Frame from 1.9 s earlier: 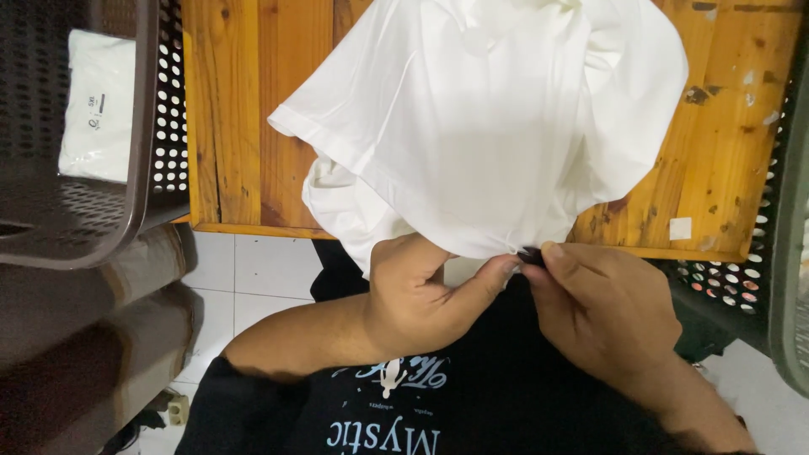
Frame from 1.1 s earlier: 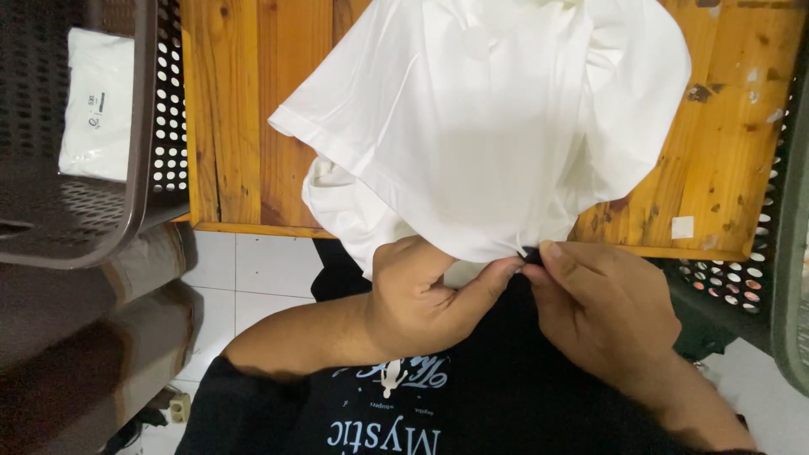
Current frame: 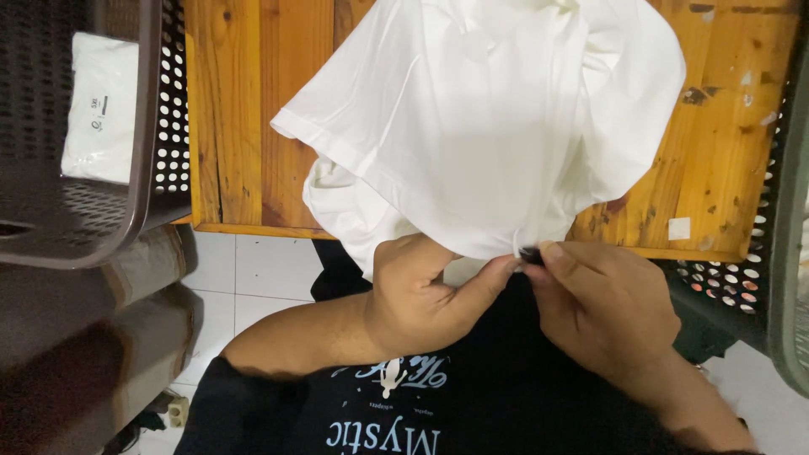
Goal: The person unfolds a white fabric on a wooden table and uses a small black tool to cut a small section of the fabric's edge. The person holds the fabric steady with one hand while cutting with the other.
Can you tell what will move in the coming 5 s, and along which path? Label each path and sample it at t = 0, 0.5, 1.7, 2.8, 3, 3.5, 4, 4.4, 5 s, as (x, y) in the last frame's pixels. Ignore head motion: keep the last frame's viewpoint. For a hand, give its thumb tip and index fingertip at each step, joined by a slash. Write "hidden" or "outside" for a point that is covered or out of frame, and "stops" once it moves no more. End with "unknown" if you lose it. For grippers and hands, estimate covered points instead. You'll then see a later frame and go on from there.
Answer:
small black thread snips: (533, 255) (589, 272) (554, 263) (548, 256) (548, 256) (546, 259) (543, 258) stops
left hand: (506, 255)/(487, 261) (498, 245)/(511, 234) (497, 257)/(476, 216) (497, 257)/(475, 212) stops
right hand: (535, 274)/(543, 244) (531, 247)/(548, 242) (523, 264)/(542, 231) (520, 264)/(537, 226) (521, 262)/(537, 224) (520, 265)/(534, 229) (520, 263)/(534, 228) (519, 264)/(531, 230) (520, 263)/(530, 234)

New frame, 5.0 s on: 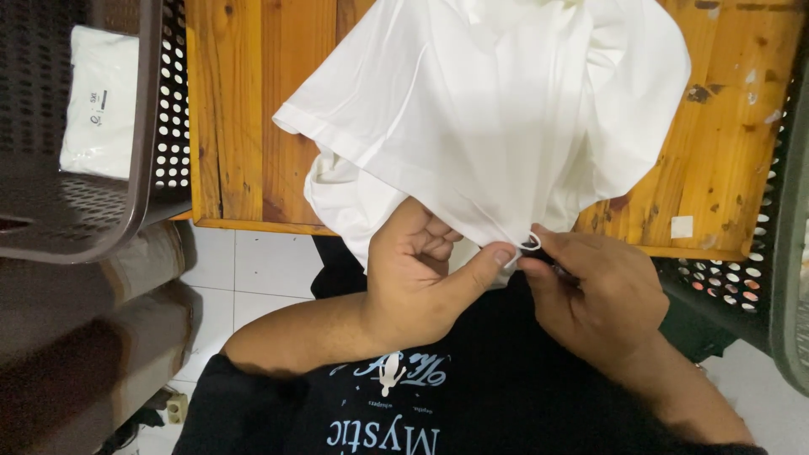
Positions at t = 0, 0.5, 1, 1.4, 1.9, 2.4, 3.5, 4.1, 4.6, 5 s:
left hand: (503, 252)/(484, 205) (504, 254)/(482, 207) (502, 253)/(487, 220) (505, 253)/(487, 220) (509, 256)/(494, 223) (509, 257)/(493, 227) (509, 260)/(489, 248) (512, 261)/(491, 248) (508, 259)/(495, 239) (512, 259)/(502, 246)

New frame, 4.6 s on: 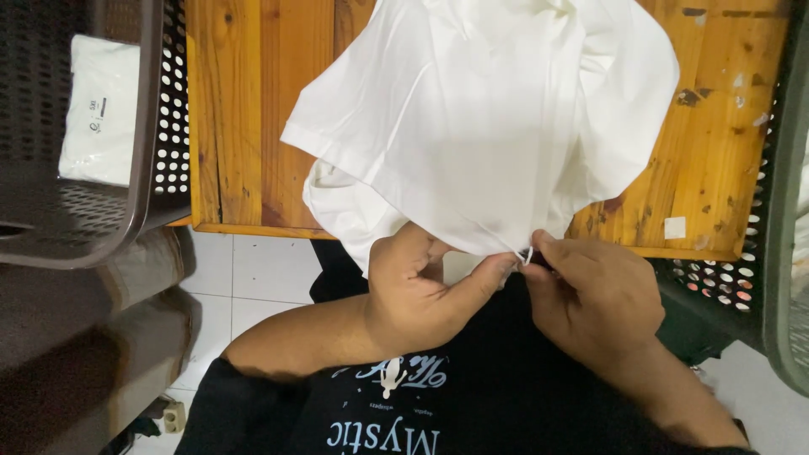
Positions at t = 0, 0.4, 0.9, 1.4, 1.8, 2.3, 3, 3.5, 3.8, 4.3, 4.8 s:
small black thread snips: (537, 258) (539, 260) (541, 259) (539, 259) (537, 259) (536, 258) (535, 256) (534, 256) (559, 268) (561, 265) (568, 265)
left hand: (502, 258)/(489, 239) (505, 258)/(496, 246) (507, 260)/(492, 246) (506, 258)/(496, 245) (508, 258)/(491, 248) (508, 258)/(490, 250) (507, 260)/(492, 249) (508, 258)/(501, 250) (509, 252)/(502, 250) (493, 237)/(507, 231) (484, 219)/(470, 212)
right hand: (525, 268)/(539, 238) (524, 268)/(540, 238) (528, 267)/(541, 235) (527, 270)/(542, 238) (523, 268)/(541, 240) (528, 267)/(540, 240) (527, 268)/(541, 240) (530, 266)/(540, 240) (524, 263)/(545, 231) (506, 269)/(547, 222) (515, 239)/(533, 232)

